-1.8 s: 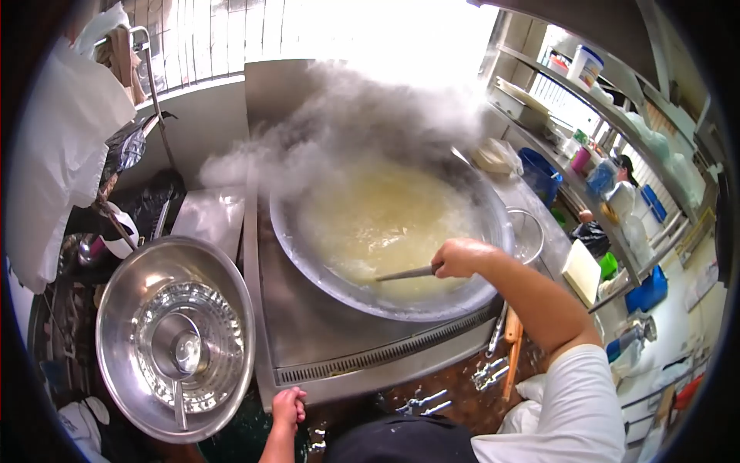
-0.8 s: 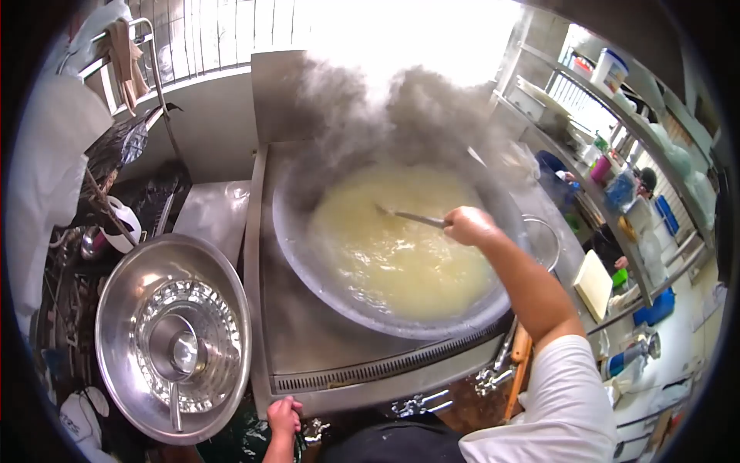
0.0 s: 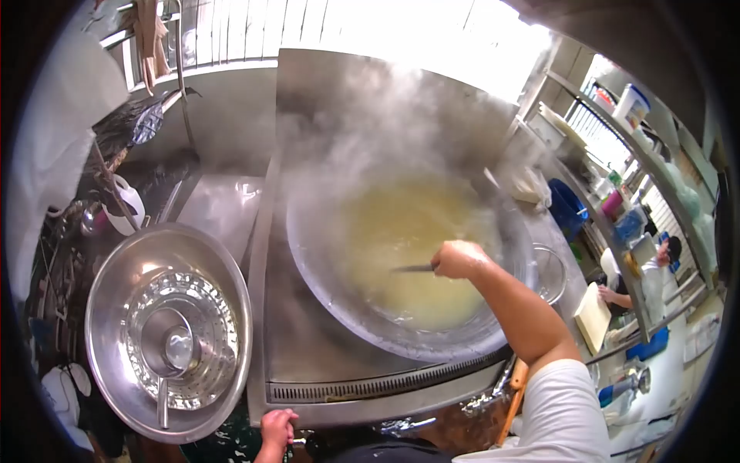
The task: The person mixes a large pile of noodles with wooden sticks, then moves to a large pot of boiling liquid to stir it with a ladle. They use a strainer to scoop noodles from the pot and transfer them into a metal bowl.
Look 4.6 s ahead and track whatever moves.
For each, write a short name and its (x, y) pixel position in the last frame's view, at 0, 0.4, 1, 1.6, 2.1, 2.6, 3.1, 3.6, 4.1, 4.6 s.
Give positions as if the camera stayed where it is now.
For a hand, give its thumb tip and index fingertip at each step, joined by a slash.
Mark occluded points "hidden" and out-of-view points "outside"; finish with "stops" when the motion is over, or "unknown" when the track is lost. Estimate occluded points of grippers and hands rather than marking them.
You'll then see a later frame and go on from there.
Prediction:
long-handled metal spatula: (414, 269) (416, 217) (511, 259) (513, 218) (526, 207) (539, 283) (484, 314) (457, 240) (470, 297) (480, 324)
right hand: (444, 269)/(436, 267) (426, 232)/(426, 230) (554, 272)/(549, 262) (529, 236)/(531, 234) (543, 217)/(543, 218) (595, 280)/(590, 264) (524, 309)/(517, 305) (476, 232)/(478, 224) (494, 309)/(488, 305) (513, 336)/(506, 333)

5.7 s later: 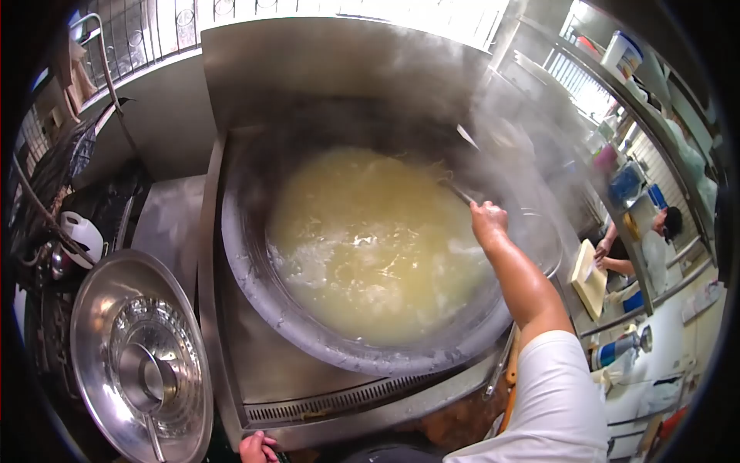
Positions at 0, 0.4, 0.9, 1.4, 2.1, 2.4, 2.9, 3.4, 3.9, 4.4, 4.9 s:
long-handled metal spatula: (460, 193) (425, 172) (470, 206) (488, 341) (425, 219) (442, 257) (498, 349) (435, 265) (431, 224) (514, 321) (457, 262)
right hand: (478, 211)/(475, 205) (450, 191)/(446, 185) (527, 205)/(519, 191) (564, 323)/(556, 302) (449, 213)/(451, 210) (467, 263)/(465, 260) (564, 347)/(559, 323) (458, 270)/(459, 266) (450, 237)/(448, 233) (590, 310)/(581, 284) (482, 261)/(482, 255)

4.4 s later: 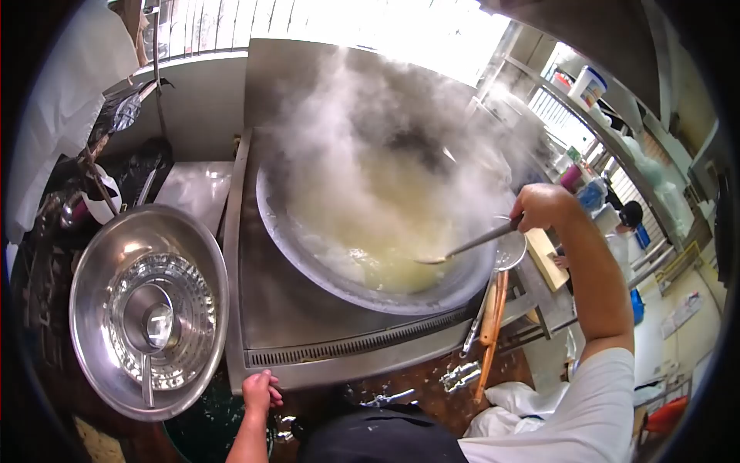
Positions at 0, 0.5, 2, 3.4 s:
long-handled metal spatula: (474, 243) (436, 233) (436, 255) (451, 277)
right hand: (525, 231)/(518, 219) (455, 232)/(455, 230) (466, 252)/(459, 251) (511, 257)/(507, 248)

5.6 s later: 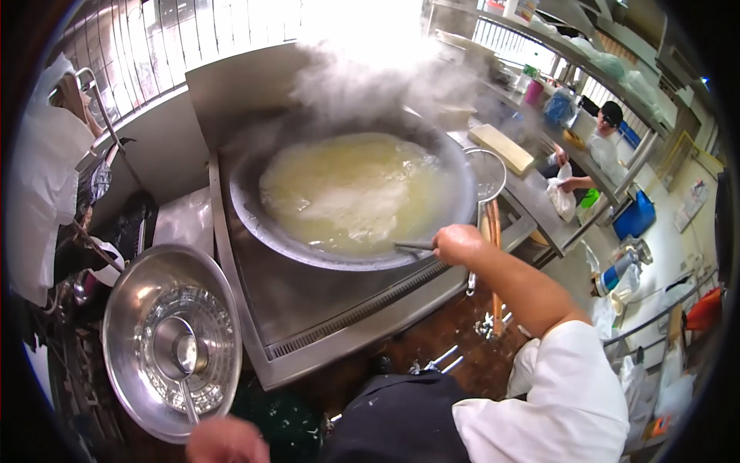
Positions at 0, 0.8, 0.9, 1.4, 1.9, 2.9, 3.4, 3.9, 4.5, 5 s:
long-handled metal spatula: (414, 245) (363, 158) (361, 154) (397, 179) (407, 218) (367, 170) (397, 193) (364, 201) (347, 166) (378, 186)
left hand: (236, 422)/(247, 414) (275, 356)/(291, 373) (276, 357)/(292, 374) (280, 357)/(293, 370) stops
right hand: (445, 248)/(445, 245) (373, 165)/(373, 165) (372, 164)/(373, 164) (429, 174)/(428, 172) (443, 198)/(440, 195) (391, 170)/(392, 170) (451, 157)/(445, 154) (388, 190)/(387, 192) (363, 171)/(363, 170) (434, 158)/(430, 153)

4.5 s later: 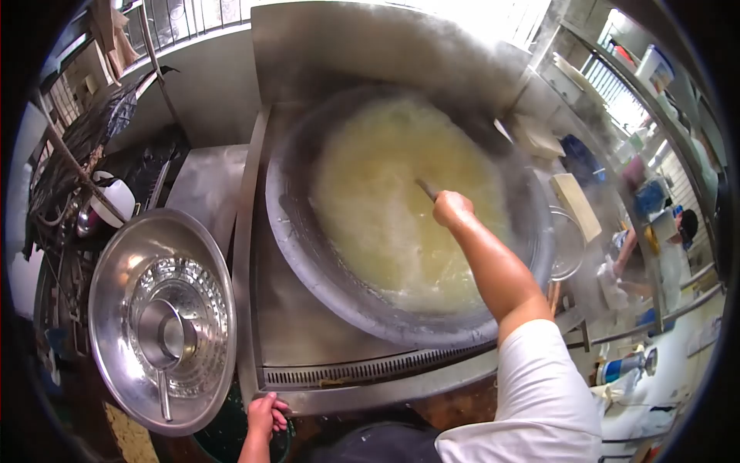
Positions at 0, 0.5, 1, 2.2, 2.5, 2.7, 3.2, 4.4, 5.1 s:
long-handled metal spatula: (425, 190) (473, 283) (419, 279) (462, 290) (413, 294) (408, 250) (417, 191) (391, 206) (470, 226)
right hand: (443, 206)/(442, 202) (564, 287)/(557, 265) (473, 272)/(468, 264) (542, 297)/(534, 274) (479, 296)/(472, 282) (441, 257)/(436, 248) (432, 210)/(431, 206) (417, 214)/(415, 214) (528, 241)/(519, 227)

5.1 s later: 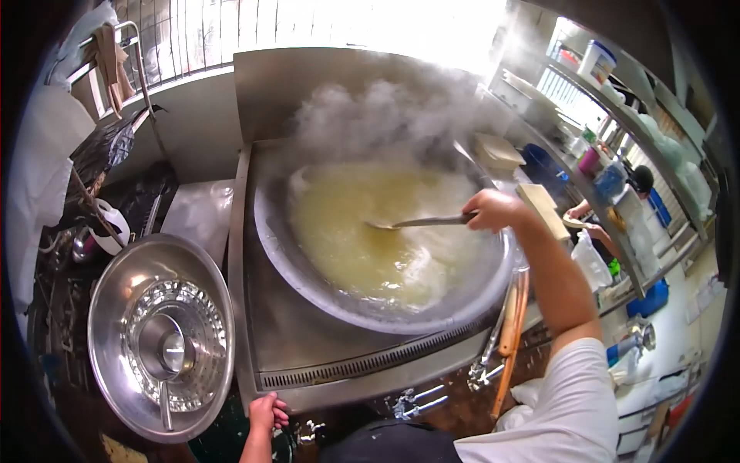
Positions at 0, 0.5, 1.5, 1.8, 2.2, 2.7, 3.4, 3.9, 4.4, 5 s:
long-handled metal spatula: (423, 221) (485, 278) (437, 223) (484, 247) (473, 286) (406, 206) (430, 221) (456, 298) (397, 219) (398, 218)
right hand: (473, 225)/(465, 216) (521, 261)/(521, 253) (462, 227)/(457, 222) (549, 243)/(540, 228) (523, 279)/(514, 265) (426, 207)/(425, 207) (477, 228)/(473, 217) (513, 284)/(506, 270) (418, 222)/(410, 221) (431, 225)/(424, 220)

